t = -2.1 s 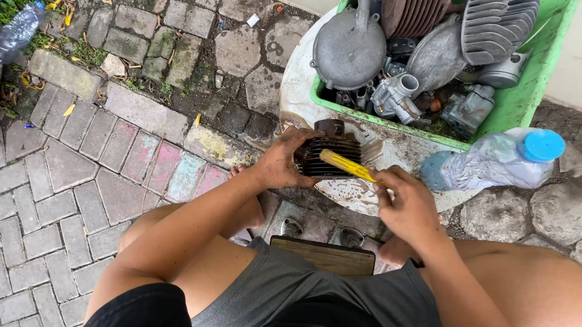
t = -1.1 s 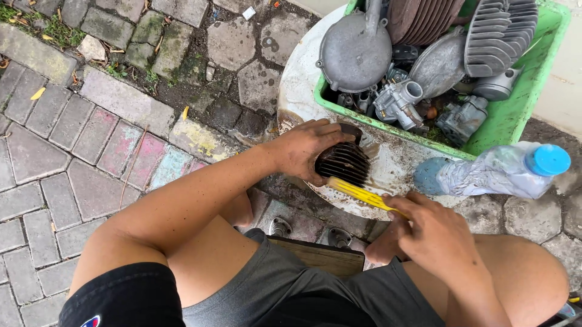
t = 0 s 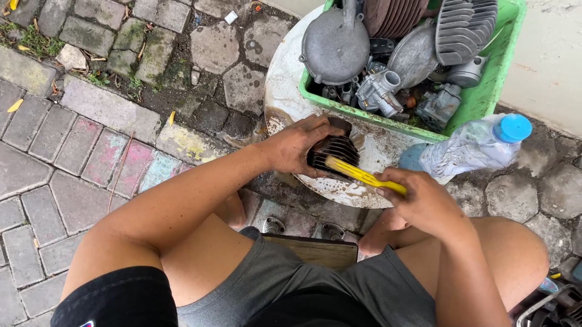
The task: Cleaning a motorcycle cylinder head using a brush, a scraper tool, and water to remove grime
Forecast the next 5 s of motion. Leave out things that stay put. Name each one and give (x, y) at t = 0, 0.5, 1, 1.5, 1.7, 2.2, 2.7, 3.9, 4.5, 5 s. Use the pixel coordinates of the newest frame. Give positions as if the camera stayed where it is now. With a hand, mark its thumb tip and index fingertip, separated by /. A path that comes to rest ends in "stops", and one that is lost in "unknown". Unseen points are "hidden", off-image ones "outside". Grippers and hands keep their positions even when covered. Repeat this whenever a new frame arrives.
rusty finned engine cylinder: (332, 150) (332, 148) (334, 151) (336, 156) (334, 156) (331, 160) (334, 154) (322, 157) stops
yellow-handled wire brush: (362, 175) (362, 159) (367, 184) stops
crumpled plastic water bottle with blue cap: (467, 148) (467, 148) (467, 148) (523, 163) (555, 228) (537, 231) (520, 200) (395, 160) (433, 153) (433, 153)
left hand: (326, 177)/(342, 131) (321, 172)/(333, 127) (326, 174)/(339, 129) (328, 180)/(339, 134) (319, 179)/(338, 134) (321, 184)/(334, 137) (328, 179)/(338, 133) (317, 179)/(324, 120) (319, 185)/(326, 138) (313, 183)/(321, 135)
right hand: (383, 193)/(375, 190) (370, 192)/(368, 161) (424, 188)/(473, 168) (417, 165)/(469, 160) (472, 192)/(531, 196) (456, 183)/(496, 186) (428, 175)/(458, 166) (443, 202)/(452, 162) (534, 167)/(540, 138) (543, 164)/(542, 139)

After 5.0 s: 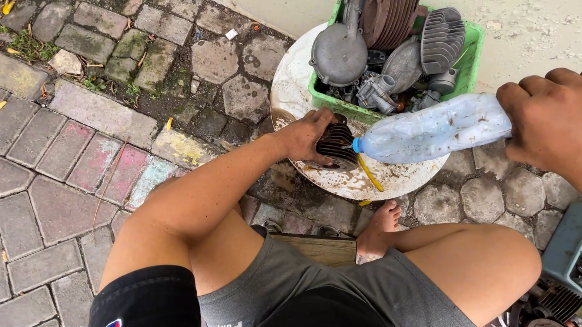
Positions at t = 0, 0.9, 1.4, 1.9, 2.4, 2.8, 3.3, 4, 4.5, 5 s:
crumpled plastic water bottle with blue cap: (435, 130) (416, 158) (419, 158) (419, 156) (414, 155) (409, 157) (406, 160) (418, 153) (435, 153) (422, 175)
left hand: (329, 164)/(335, 122) (330, 163)/(338, 119) (332, 162)/(340, 119) (331, 160)/(341, 121) (332, 159)/(341, 122) (330, 160)/(340, 121) (331, 160)/(340, 121) (330, 160)/(340, 119) (329, 163)/(340, 117) (338, 162)/(347, 119)
right hand: (523, 131)/(521, 110) (456, 179)/(460, 151) (457, 178)/(459, 150) (457, 175)/(457, 148) (454, 173)/(454, 146) (449, 172)/(450, 146) (451, 172)/(450, 148) (454, 163)/(454, 152) (479, 167)/(487, 167) (481, 187)/(484, 184)

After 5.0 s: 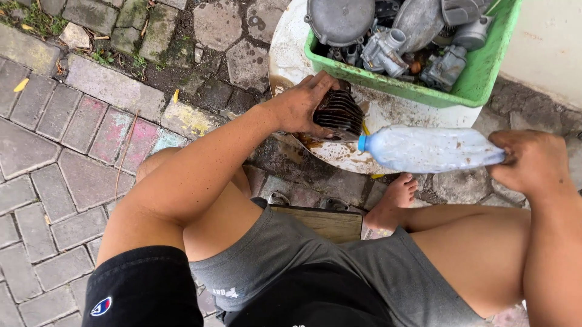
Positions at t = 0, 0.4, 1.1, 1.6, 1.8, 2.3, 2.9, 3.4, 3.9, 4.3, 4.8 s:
rusty finned engine cylinder: (337, 112) (344, 118) (343, 126) (335, 113) (333, 108) (333, 99) (332, 99) (330, 99) (333, 99) (335, 97) (334, 102)
crumpled plastic water bottle with blue cap: (432, 149) (436, 150) (461, 155) (443, 126) (436, 123) (447, 108) (432, 112) (419, 124) (442, 125) (454, 131) (512, 116)
left hand: (331, 136)/(341, 88) (337, 141)/(348, 96) (346, 148)/(336, 92) (336, 112)/(292, 81) (336, 108)/(301, 76) (334, 98)/(303, 74) (335, 97)/(301, 71) (334, 97)/(305, 74) (335, 97)/(305, 77) (336, 97)/(307, 81) (338, 96)/(303, 75)
right hand: (500, 164)/(504, 160) (501, 173)/(508, 179) (538, 184)/(552, 187) (508, 155)/(509, 126) (501, 151)/(506, 136) (514, 139)/(524, 135) (496, 142)/(508, 135) (488, 148)/(492, 135) (508, 150)/(511, 131) (520, 153)/(520, 134) (531, 157)/(554, 149)

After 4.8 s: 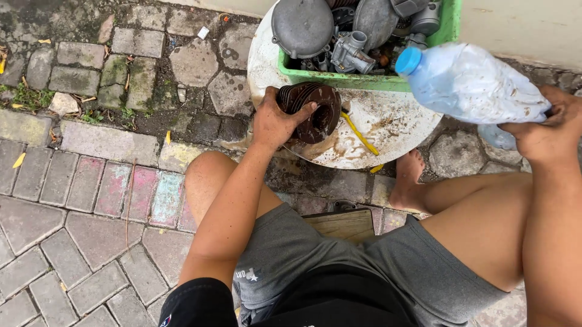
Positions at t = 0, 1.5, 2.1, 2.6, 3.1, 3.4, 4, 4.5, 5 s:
rusty finned engine cylinder: (311, 111) (313, 104) (311, 98) (313, 98) (313, 99) (313, 99) (309, 100) (311, 98) (318, 100)
yellow-handled wire brush: (358, 134) (352, 124) (358, 132) (344, 142) (308, 149) (299, 151) (255, 125) (330, 165) (345, 104)
crumpled plastic water bottle with blue cap: (473, 86) (446, 83) stops
left hand: (313, 105)/(278, 93) (315, 101)/(286, 94) (314, 95)/(283, 86) (314, 93)/(285, 73) (313, 91)/(283, 74) (314, 92)/(284, 76) (309, 95)/(282, 78) (305, 83)/(284, 74) (302, 81)/(292, 73)
right hand: (501, 118)/(518, 106) (353, 133)/(362, 117) (357, 155)/(360, 141) (343, 177)/(347, 163) (307, 182)/(310, 165) (302, 186)/(304, 168) (275, 165)/(270, 150) (341, 185)/(334, 168) (380, 125)/(366, 118)

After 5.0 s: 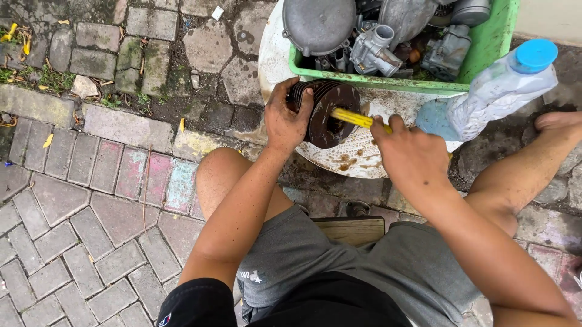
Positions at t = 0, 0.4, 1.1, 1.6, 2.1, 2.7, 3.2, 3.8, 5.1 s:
rusty finned engine cylinder: (326, 111) (328, 109) (319, 119) (319, 121) (325, 117) (332, 116) stops
yellow-handled wire brush: (356, 119) (342, 118) (334, 139) (329, 150) (349, 148) (354, 135) (352, 126) (367, 151) (355, 139)
left hand: (308, 90)/(298, 78) (307, 84)/(297, 74) (302, 95)/(292, 86) (302, 96)/(291, 88) (305, 93)/(297, 83) stops
right hand: (395, 146)/(380, 135) (380, 141)/(370, 139) (333, 149)/(337, 142) (343, 164)/(331, 151) (347, 156)/(339, 144) (349, 143)/(350, 139) (357, 126)/(353, 127) (364, 162)/(363, 150) (343, 144)/(349, 142)

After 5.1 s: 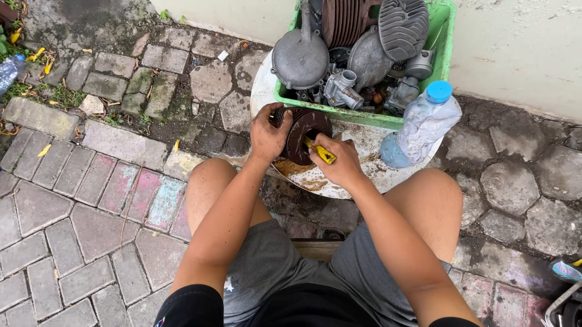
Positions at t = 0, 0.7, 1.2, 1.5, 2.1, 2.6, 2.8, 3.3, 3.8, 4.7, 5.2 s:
right hand: (311, 154)/(316, 154) (312, 157)/(315, 153) (314, 154)/(317, 155) (314, 152)/(317, 152) (317, 145)/(317, 145) (326, 141)/(327, 145) (322, 143)/(323, 148) (323, 144)/(324, 148) (316, 154)/(319, 154) (314, 152)/(320, 151) (316, 147)/(322, 148)

